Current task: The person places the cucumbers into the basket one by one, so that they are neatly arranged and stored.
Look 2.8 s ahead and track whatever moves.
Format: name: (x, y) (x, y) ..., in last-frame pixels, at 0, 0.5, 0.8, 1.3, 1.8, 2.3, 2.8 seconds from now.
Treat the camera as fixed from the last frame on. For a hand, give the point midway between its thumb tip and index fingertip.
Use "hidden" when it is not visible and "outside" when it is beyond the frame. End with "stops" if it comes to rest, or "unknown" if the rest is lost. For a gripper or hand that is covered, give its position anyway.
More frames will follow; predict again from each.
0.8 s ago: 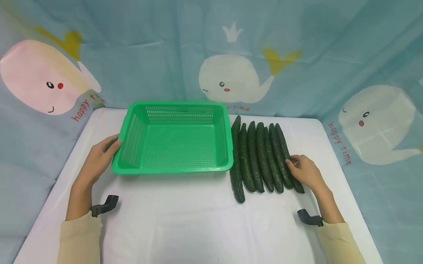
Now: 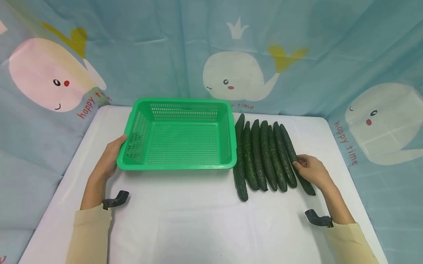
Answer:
dark green cucumber: (295, 159) (295, 159) (296, 156) (285, 140) (249, 127) (212, 127) (186, 130)
right hand: (293, 161) (294, 159) (295, 156) (284, 144) (252, 136) (221, 135) (196, 135)

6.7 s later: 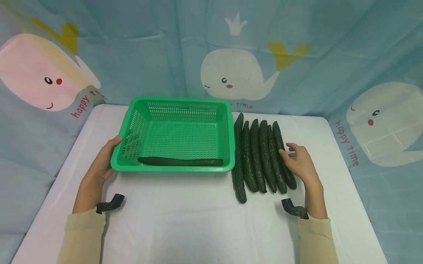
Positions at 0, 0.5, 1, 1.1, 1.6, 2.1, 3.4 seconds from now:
right hand: (281, 147) (281, 153) (280, 155) stops

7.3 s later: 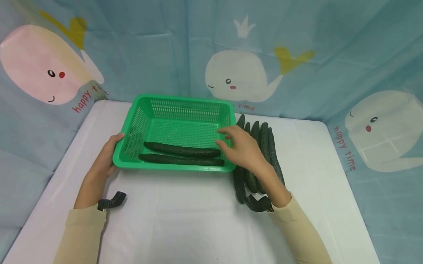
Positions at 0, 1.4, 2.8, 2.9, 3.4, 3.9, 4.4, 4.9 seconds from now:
right hand: (212, 137) (255, 144) (273, 153) (272, 154) (271, 157) (272, 159) (277, 161) (274, 162)

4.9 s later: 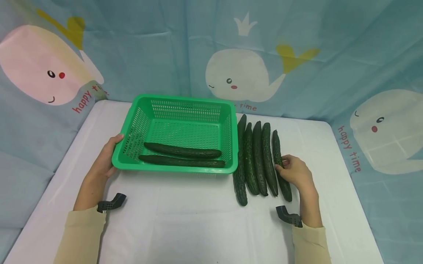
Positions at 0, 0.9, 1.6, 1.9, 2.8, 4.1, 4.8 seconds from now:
dark green cucumber: (280, 166) (285, 161) (280, 149) (267, 138) (233, 131) (180, 129) (182, 142)
right hand: (277, 163) (282, 159) (278, 150) (266, 144) (233, 136) (187, 132) (180, 130)

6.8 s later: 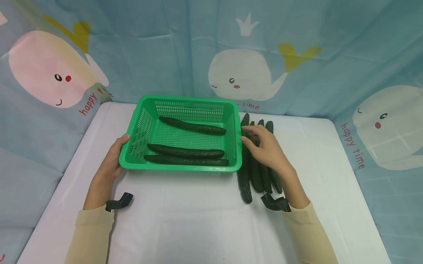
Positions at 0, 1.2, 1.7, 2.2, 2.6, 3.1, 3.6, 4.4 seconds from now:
dark green cucumber: (274, 175) (274, 175) (274, 175) (270, 153) (271, 154) (275, 156) (276, 156) (281, 158)
right hand: (239, 134) (268, 144) (270, 148) (269, 152) (268, 153) (273, 156) (274, 153) (273, 156)

